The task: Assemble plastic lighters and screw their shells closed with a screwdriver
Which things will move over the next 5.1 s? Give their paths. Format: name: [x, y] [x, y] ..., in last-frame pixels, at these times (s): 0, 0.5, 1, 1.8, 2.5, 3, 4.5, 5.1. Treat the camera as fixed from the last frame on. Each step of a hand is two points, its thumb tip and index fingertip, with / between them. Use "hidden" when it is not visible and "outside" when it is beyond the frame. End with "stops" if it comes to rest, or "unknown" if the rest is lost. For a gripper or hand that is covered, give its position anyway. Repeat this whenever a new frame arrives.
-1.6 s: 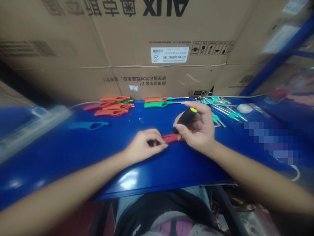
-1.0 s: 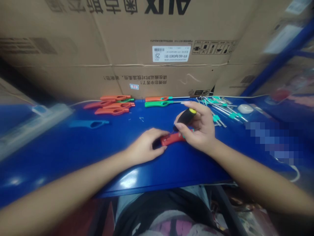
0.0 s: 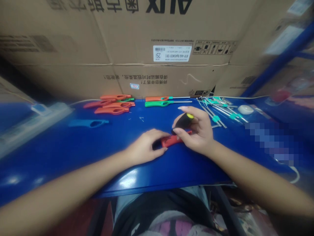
black and yellow screwdriver: [183, 123] [169, 117] [172, 115] [171, 121] [172, 123] [173, 122] [180, 123] [171, 122]
left hand: [166, 148]/[171, 137] [165, 148]/[171, 139] [166, 149]/[171, 140] [168, 151]/[168, 142] stops
right hand: [175, 133]/[182, 109] [168, 127]/[157, 105] [172, 118]/[162, 101] [174, 121]/[159, 103] [177, 119]/[160, 110] [174, 120]/[164, 112] [169, 128]/[165, 118] [174, 123]/[161, 105]

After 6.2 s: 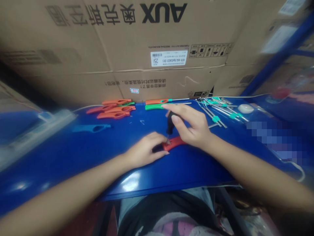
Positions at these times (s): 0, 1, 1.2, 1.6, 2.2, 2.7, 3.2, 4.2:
red long-nozzle lighter: [176, 142] [174, 143] [171, 146] [175, 142] stops
right hand: [173, 120]/[161, 109] [169, 127]/[156, 118] [165, 131]/[158, 121] [171, 122]/[160, 111] [164, 134]/[159, 123] [169, 126]/[162, 118] [175, 120]/[159, 111] [167, 125]/[159, 120]

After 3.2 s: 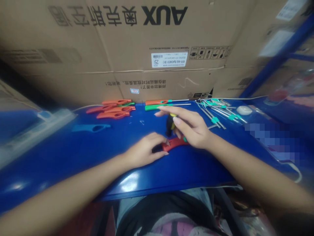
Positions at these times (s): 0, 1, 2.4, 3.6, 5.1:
black and yellow screwdriver: [170, 125] [172, 125] [168, 131] [210, 110] [218, 125]
red long-nozzle lighter: [175, 142] [175, 143] [170, 147] [154, 101] [159, 100]
left hand: [167, 154]/[169, 146] [168, 154]/[168, 146] [167, 152]/[170, 145] [144, 106]/[144, 104] [152, 102]/[151, 100]
right hand: [175, 121]/[159, 112] [167, 125]/[159, 121] [167, 135]/[155, 125] [210, 118]/[205, 115] [207, 123]/[205, 123]

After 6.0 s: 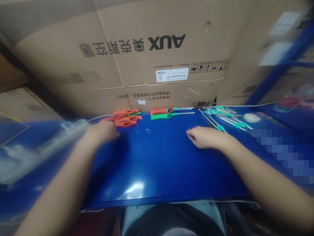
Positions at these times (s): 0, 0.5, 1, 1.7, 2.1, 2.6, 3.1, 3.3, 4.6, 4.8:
blue lighter shell half: hidden hidden [146, 136] [155, 141] [158, 141] [166, 129] [167, 154] [168, 155] [172, 151] [172, 151]
blue lighter shell half: hidden hidden [139, 139] [149, 143] [153, 145] [156, 146] [164, 143] [164, 143] [171, 140] [171, 140]
left hand: [117, 136]/[114, 135] [131, 144]/[130, 144] [164, 151]/[167, 149] [135, 142]/[141, 134] [143, 146]/[142, 142] [145, 154]/[144, 145] [156, 149]/[156, 142] [160, 150]/[158, 141] [167, 155]/[169, 149] [168, 156]/[168, 149]
right hand: [197, 141]/[194, 142] [194, 142]/[193, 144] [175, 154]/[170, 148] [173, 160]/[169, 154] [173, 150]/[176, 149] [183, 127]/[180, 126] [181, 149]/[187, 149] [181, 150]/[182, 145] [188, 129]/[186, 128] [209, 121]/[207, 120]

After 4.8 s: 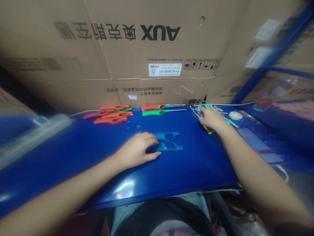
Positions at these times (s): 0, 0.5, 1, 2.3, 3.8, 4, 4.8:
blue lighter shell half: [166, 147] [166, 147] [166, 147] [166, 147] [166, 147] [166, 147] [155, 148]
metal lighter nozzle with white tube: hidden hidden [204, 109] [211, 104] [168, 140] [168, 141] [167, 147]
left hand: [160, 153]/[159, 146] [155, 151]/[155, 147] [152, 151]/[151, 146] [150, 151]/[149, 147] [148, 142]/[151, 136] [148, 141]/[151, 138] [146, 147]/[150, 149]
right hand: [199, 118]/[198, 117] [201, 120]/[203, 121] [202, 112]/[203, 113] [207, 106]/[207, 106] [168, 140]/[169, 141] [168, 141]/[170, 144] [170, 149]/[166, 149]

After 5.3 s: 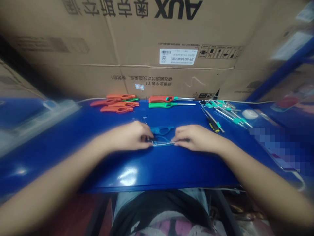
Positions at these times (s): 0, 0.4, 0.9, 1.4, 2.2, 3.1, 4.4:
left hand: [151, 144]/[155, 142] [152, 145]/[154, 143] [153, 145]/[155, 142] [154, 145]/[155, 142] [154, 145]/[155, 143] [154, 145]/[156, 142] [151, 136]/[151, 137]
right hand: [176, 144]/[172, 145] [176, 144]/[172, 145] [176, 144]/[177, 147] [177, 143]/[180, 148] [180, 142]/[180, 147] [175, 145]/[173, 143] [166, 145]/[165, 143]

